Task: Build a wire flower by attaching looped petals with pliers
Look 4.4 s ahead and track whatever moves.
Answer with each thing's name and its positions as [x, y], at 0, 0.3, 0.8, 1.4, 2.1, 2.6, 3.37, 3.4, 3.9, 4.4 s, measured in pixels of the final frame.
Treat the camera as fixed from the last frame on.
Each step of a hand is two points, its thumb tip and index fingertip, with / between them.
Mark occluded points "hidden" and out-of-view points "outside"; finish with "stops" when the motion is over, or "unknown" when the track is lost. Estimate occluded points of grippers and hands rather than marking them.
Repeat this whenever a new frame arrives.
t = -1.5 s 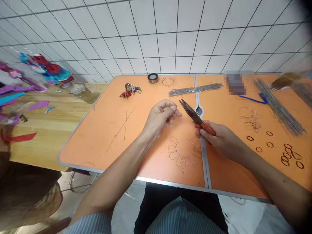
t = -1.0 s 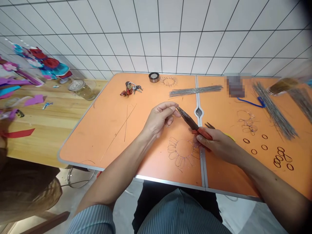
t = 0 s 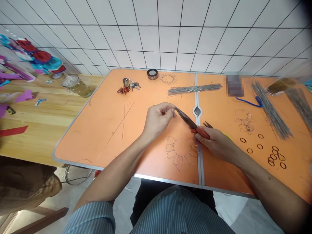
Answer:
right hand: [194, 135]/[199, 140] [193, 135]/[197, 140] [192, 136]/[195, 140] [191, 136]/[191, 139] [193, 136]/[194, 141] [191, 135]/[196, 142] [190, 133]/[193, 138] [191, 133]/[193, 138] [192, 132]/[193, 137] [195, 131]/[193, 134]

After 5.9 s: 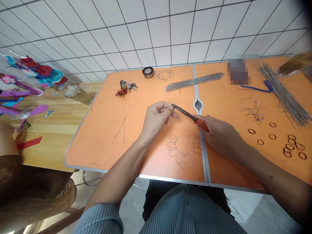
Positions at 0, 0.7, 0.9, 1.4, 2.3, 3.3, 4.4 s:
red-handled long-nose pliers: [195, 120] [195, 121] [195, 121] [198, 118] [202, 115] [222, 115] [222, 115]
thin wire petal piece: [172, 106] [172, 106] [172, 107] [172, 106] [175, 107] [187, 121] [199, 118]
left hand: [175, 107]/[173, 111] [174, 107]/[174, 111] [174, 107]/[174, 110] [175, 107]/[174, 110] [177, 107]/[175, 110] [189, 114]/[183, 116] [194, 119]/[191, 118]

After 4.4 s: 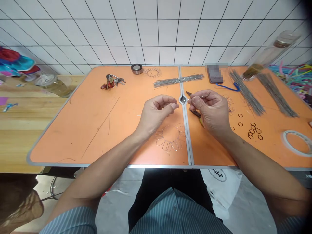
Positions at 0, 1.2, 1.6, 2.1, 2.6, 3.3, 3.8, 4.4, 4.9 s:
wire flower with looped petals: [171, 138] [171, 138] [171, 138] [171, 137] [173, 134] [177, 114] [175, 116] [178, 119] [178, 122]
thin wire petal piece: [183, 103] [179, 108] [181, 105] [179, 114] [176, 122] [183, 108] [182, 106] [183, 107] [180, 108]
left hand: [178, 103]/[176, 104] [177, 109]/[177, 111] [177, 110]/[176, 111] [165, 126]/[167, 125] [169, 123]/[170, 125] [176, 111]/[173, 107] [176, 106]/[172, 109] [180, 110]/[176, 114] [179, 110]/[177, 114]
right hand: [190, 96]/[191, 99] [182, 101]/[185, 106] [183, 101]/[185, 106] [176, 114]/[181, 115] [175, 125]/[178, 127] [181, 108]/[186, 110] [181, 105]/[184, 108] [185, 105]/[186, 107] [184, 106]/[181, 110]

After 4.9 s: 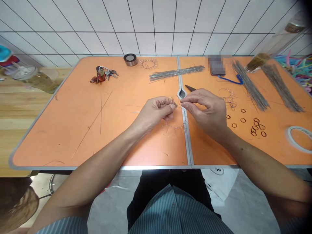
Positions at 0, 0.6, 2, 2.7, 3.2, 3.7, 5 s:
wire flower with looped petals: [176, 119] [176, 120] [176, 125] [179, 128] [179, 129] [178, 130] [176, 124]
thin wire petal piece: [179, 103] [180, 105] [180, 109] [182, 108] [180, 107] [180, 107] [175, 109]
left hand: [178, 107]/[175, 111] [179, 108]/[175, 111] [178, 109]/[177, 112] [181, 118]/[182, 117] [188, 114]/[182, 117] [183, 118]/[180, 119] [176, 103]/[172, 106]
right hand: [183, 102]/[180, 106] [183, 102]/[184, 103] [184, 105]/[184, 108] [181, 104]/[184, 107] [179, 107]/[183, 109] [179, 108]/[182, 109] [176, 113]/[179, 115]

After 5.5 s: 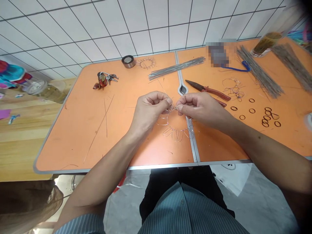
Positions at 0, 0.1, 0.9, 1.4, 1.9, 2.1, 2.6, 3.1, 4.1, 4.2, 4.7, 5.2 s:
small yellow-handled pliers: hidden hidden [207, 107] [205, 109] [205, 109] [195, 108] [177, 101] [175, 98] [186, 86] [183, 88] [177, 96] [176, 96]
wire flower with looped petals: [176, 122] [177, 121] [171, 116] [168, 113] [167, 110] [165, 107] [167, 105] [168, 104] [164, 109] [163, 109] [162, 112] [162, 113]
thin wire petal piece: [174, 107] [174, 107] [166, 104] [161, 98] [156, 94] [155, 92] [154, 91] [154, 90] [151, 84] [152, 85] [154, 85] [156, 86]
left hand: [173, 100]/[170, 104] [173, 100]/[170, 103] [165, 96]/[162, 99] [159, 88]/[155, 94] [155, 84]/[152, 90] [154, 82]/[149, 88] [150, 81]/[148, 88] [150, 80]/[148, 88] [157, 86]/[156, 93] [158, 87]/[157, 94] [160, 91]/[159, 96] [160, 93]/[159, 98]
right hand: [177, 112]/[180, 113] [177, 112]/[179, 113] [212, 90]/[212, 92] [206, 114]/[211, 113] [208, 114]/[209, 113] [197, 111]/[195, 112] [177, 103]/[176, 104] [174, 101]/[174, 102] [190, 89]/[197, 93] [186, 92]/[196, 95] [182, 98]/[195, 97] [181, 98]/[195, 98]

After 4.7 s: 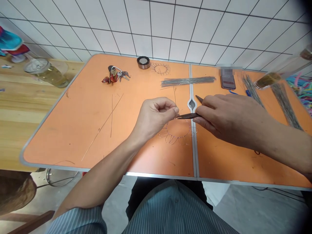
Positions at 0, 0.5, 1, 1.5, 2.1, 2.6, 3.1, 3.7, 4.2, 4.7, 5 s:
small yellow-handled pliers: [193, 116] [192, 116] [192, 117] [192, 118] [192, 120] [204, 121] [200, 134] stops
wire flower with looped petals: [177, 129] [178, 129] [177, 130] [177, 133] [176, 136] [175, 129] [181, 137] [184, 136] [181, 135] [181, 136] [180, 137]
thin wire petal piece: [175, 103] [177, 104] [177, 104] [177, 105] [178, 106] [172, 101] [180, 108] [188, 112] [187, 120] [186, 113] [184, 112]
left hand: [180, 109]/[178, 114] [179, 110]/[178, 115] [179, 111]/[178, 116] [179, 112]/[177, 116] [180, 114]/[178, 117] [177, 105]/[173, 109] [186, 115]/[181, 118] [191, 116]/[184, 120] [190, 114]/[183, 118] [190, 119]/[186, 122] [188, 117]/[184, 121]
right hand: [196, 118]/[207, 119] [195, 118]/[206, 119] [195, 117]/[206, 120] [196, 118]/[207, 123] [196, 120]/[209, 126] [205, 123]/[204, 125] [198, 111]/[196, 113] [187, 110]/[191, 113] [196, 121]/[191, 127] [189, 113]/[190, 117] [185, 114]/[188, 117]

